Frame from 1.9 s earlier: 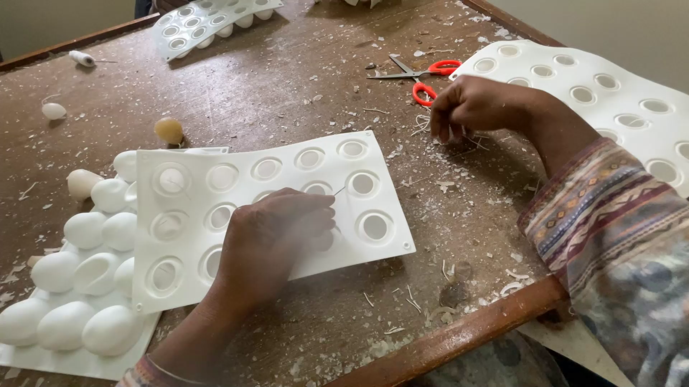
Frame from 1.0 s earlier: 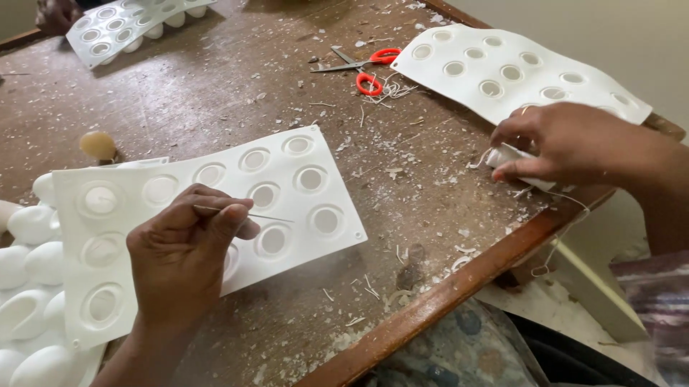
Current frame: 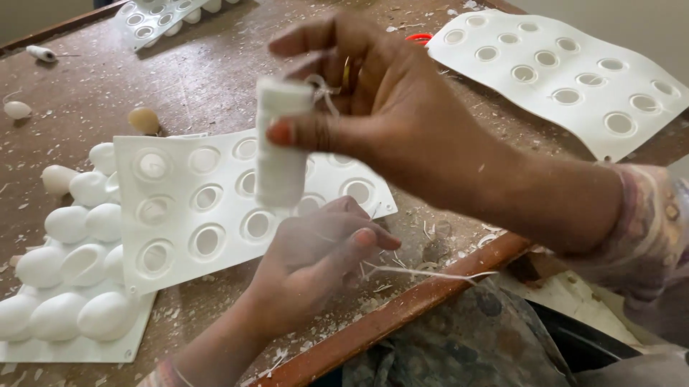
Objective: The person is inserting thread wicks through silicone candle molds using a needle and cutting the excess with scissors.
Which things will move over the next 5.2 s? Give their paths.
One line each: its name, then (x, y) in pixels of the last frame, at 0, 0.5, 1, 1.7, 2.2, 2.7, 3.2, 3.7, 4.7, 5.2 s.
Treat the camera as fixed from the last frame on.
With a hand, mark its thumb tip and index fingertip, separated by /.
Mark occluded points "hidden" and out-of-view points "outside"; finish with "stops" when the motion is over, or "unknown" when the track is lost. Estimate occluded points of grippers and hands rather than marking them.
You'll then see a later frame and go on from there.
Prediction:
long metal needle: hidden hidden (155, 293) (260, 270) (325, 219) (303, 252) (267, 196) (271, 193) (285, 215) (297, 215)
spool of white wick thread: (282, 142) hidden hidden (423, 83) stops
strand of white wick thread: (420, 273) (409, 182) (405, 184) (402, 187) (394, 189) (317, 196) (312, 194) (313, 190) (318, 154) (315, 166)
left hand: (365, 236)/(387, 244) (303, 294)/(296, 326) (176, 270)/(191, 281) (260, 267)/(281, 256) (332, 202)/(337, 193) (322, 213)/(335, 219) (282, 201)/(287, 194) (297, 208)/(295, 206) (289, 196)/(287, 170) (301, 201)/(306, 198)
right hand: (290, 142)/(278, 72) (646, 100)/(618, 51) unknown

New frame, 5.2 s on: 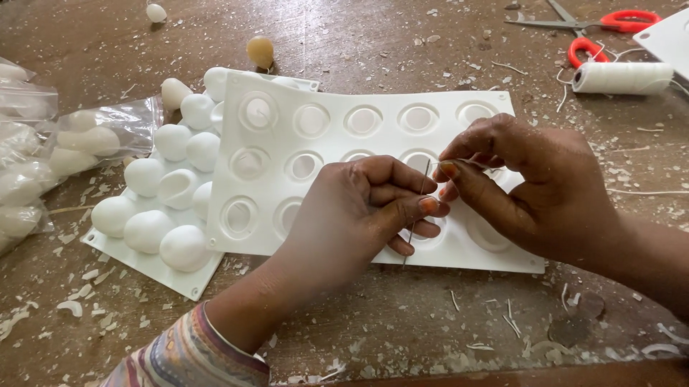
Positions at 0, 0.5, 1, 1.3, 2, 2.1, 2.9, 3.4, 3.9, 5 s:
white silicone candle mold: (369, 172) (369, 172) (369, 172) (369, 172) (369, 172) (369, 172) (369, 172) (369, 172) (369, 172) (370, 153)
long metal needle: (417, 212) (418, 213) (419, 214) (419, 215) (417, 212) (417, 212) (418, 227) (427, 180) (423, 180) (514, 9)
strand of white wick thread: (458, 161) (457, 164) (458, 165) (457, 166) (450, 192) (450, 191) (438, 190) (465, 166) (430, 179) (643, 24)
left hand: (429, 199)/(431, 194) (432, 204)/(430, 198) (432, 205)/(431, 199) (433, 206)/(432, 199) (426, 201)/(427, 194) (426, 200)/(428, 194) (434, 215)/(436, 208) (421, 199)/(421, 184) (410, 195)/(414, 176) (367, 144)/(382, 151)
right hand: (450, 176)/(455, 159) (446, 182)/(453, 164) (444, 183)/(452, 166) (443, 180)/(451, 165) (453, 193)/(438, 148) (473, 160)/(443, 145) (454, 185)/(445, 187) (509, 175)/(482, 173) (438, 193)/(425, 174) (596, 29)/(572, 46)

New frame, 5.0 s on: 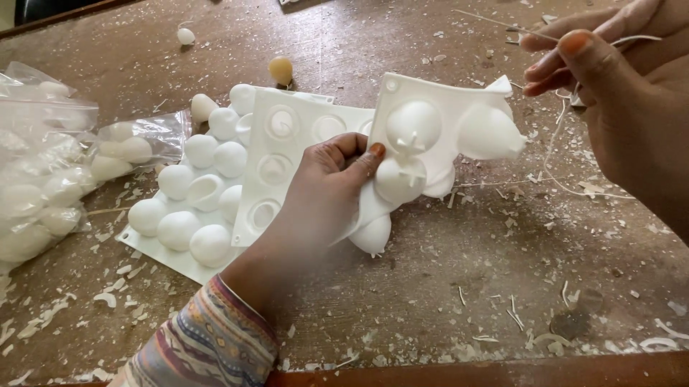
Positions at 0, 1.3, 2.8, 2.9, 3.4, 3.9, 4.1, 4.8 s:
white silicone candle mold: (382, 156) (338, 120) (382, 144) (387, 144) (389, 143) (390, 143) (390, 143) (392, 153)
long metal needle: (511, 27) (483, 87) (438, 170) (437, 170) (446, 171) (449, 173) (449, 173) (436, 189)
strand of white wick thread: (624, 40) (597, 81) (540, 210) (549, 213) (573, 221) (579, 234) (574, 234) (472, 229)
left hand: (380, 147)/(393, 155) (296, 106)/(310, 107) (356, 122)/(363, 128) (362, 124)/(369, 127) (366, 125)/(372, 129) (368, 128)/(373, 130) (368, 128)/(373, 130) (387, 143)/(387, 133)
right hand: (583, 44)/(564, 59) (545, 72)/(542, 96) (493, 200)/(482, 208) (496, 200)/(482, 206) (511, 189)/(493, 192) (514, 194)/(494, 201) (514, 200)/(493, 194) (459, 209)/(451, 194)

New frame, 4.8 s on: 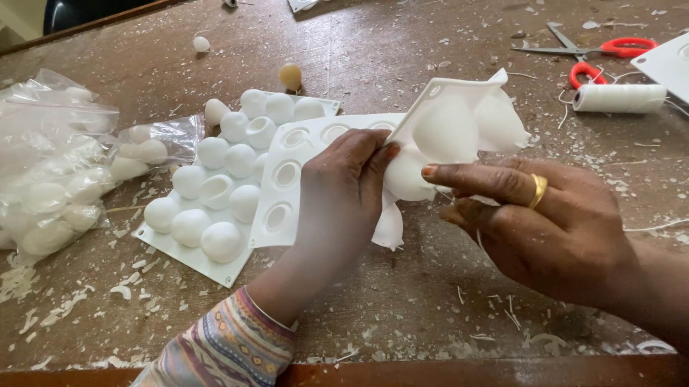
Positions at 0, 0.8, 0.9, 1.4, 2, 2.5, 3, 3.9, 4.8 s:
white silicone candle mold: (398, 156) (392, 148) (389, 138) (377, 163) (377, 164) (382, 164) (386, 165) (393, 166) (392, 149)
long metal needle: (441, 191) (426, 191) (430, 188) (446, 174) (465, 148) (477, 139) (489, 147) (489, 117) (594, 177)
red-handled scissors: (578, 52) (578, 52) (578, 52) (578, 52) (578, 52) (578, 52) (578, 52) (578, 52) (574, 34)
strand of white wick thread: (478, 231) (436, 209) (436, 213) (456, 229) (457, 238) (461, 235) (476, 247) (534, 207) (534, 207)
left hand: (393, 147)/(393, 136) (410, 172)/(404, 123) (414, 180)/(430, 149) (443, 210)/(467, 200) (421, 203)/(444, 177) (414, 204)/(443, 182) (422, 222)/(448, 206) (448, 235)/(452, 180) (428, 182)/(431, 169)
right hand: (465, 211)/(456, 196) (468, 271)/(469, 182) (509, 235)/(511, 148) (459, 181)/(449, 177) (475, 145)/(468, 151) (499, 114)/(490, 124) (513, 94)/(512, 107) (505, 123)/(503, 118) (609, 51)/(604, 32)

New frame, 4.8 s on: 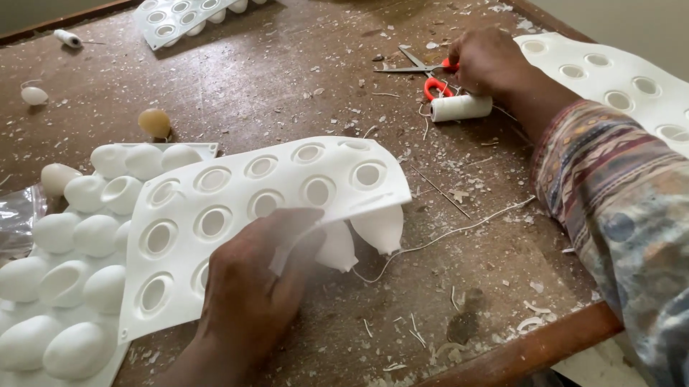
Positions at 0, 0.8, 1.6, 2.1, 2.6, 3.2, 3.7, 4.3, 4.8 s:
white silicone candle mold: (269, 210) (270, 202) (270, 203) (276, 199) (276, 202) (283, 202) (287, 205) (286, 204) (273, 200)
red-handled scissors: (426, 69) (396, 75) (386, 126) (499, 150) (473, 198) (431, 272) (429, 272) (474, 276) (543, 203)
left hand: (312, 238)/(316, 221) (282, 219)/(264, 210) (278, 219)/(304, 214) (309, 246)/(317, 212) (325, 250)/(342, 217) (342, 255)/(363, 236) (334, 261)/(368, 242) (338, 261)/(366, 242) (324, 242)/(333, 208)
right hand: (457, 79)/(451, 64) (449, 41)/(446, 40) (397, 140)/(412, 138) (548, 126)/(543, 111) unknown

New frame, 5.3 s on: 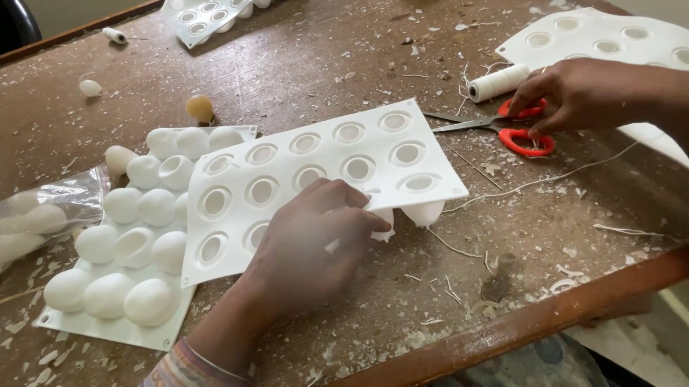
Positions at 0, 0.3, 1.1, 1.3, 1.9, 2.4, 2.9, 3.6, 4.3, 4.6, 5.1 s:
long metal needle: (476, 169) (476, 169) (477, 177) (477, 178) (451, 250) (451, 250) (451, 250) (415, 227) (380, 205) (391, 224) (388, 201)
strand of white wick thread: (463, 207) (463, 207) (463, 207) (463, 207) (463, 207) (474, 203) (482, 211) (474, 271) (397, 294) (394, 288) (398, 276)
left hand: (358, 235)/(377, 229) (359, 242)/(378, 236) (335, 188)/(311, 148) (353, 198)/(340, 151) (358, 208)/(355, 162) (368, 216)/(367, 165) (368, 218)/(369, 168) (420, 257)/(415, 223) (379, 212)/(378, 200) (373, 213)/(368, 203) (349, 220)/(376, 200)
right hand: (523, 142)/(517, 115) (478, 178)/(485, 171) (483, 159)/(498, 164) (487, 157)/(497, 156) (457, 189)/(435, 181) (487, 180)/(482, 173) (478, 201)/(468, 196) (514, 254)/(467, 228) (439, 270)/(414, 227) (430, 259)/(417, 241) (454, 287)/(436, 271)

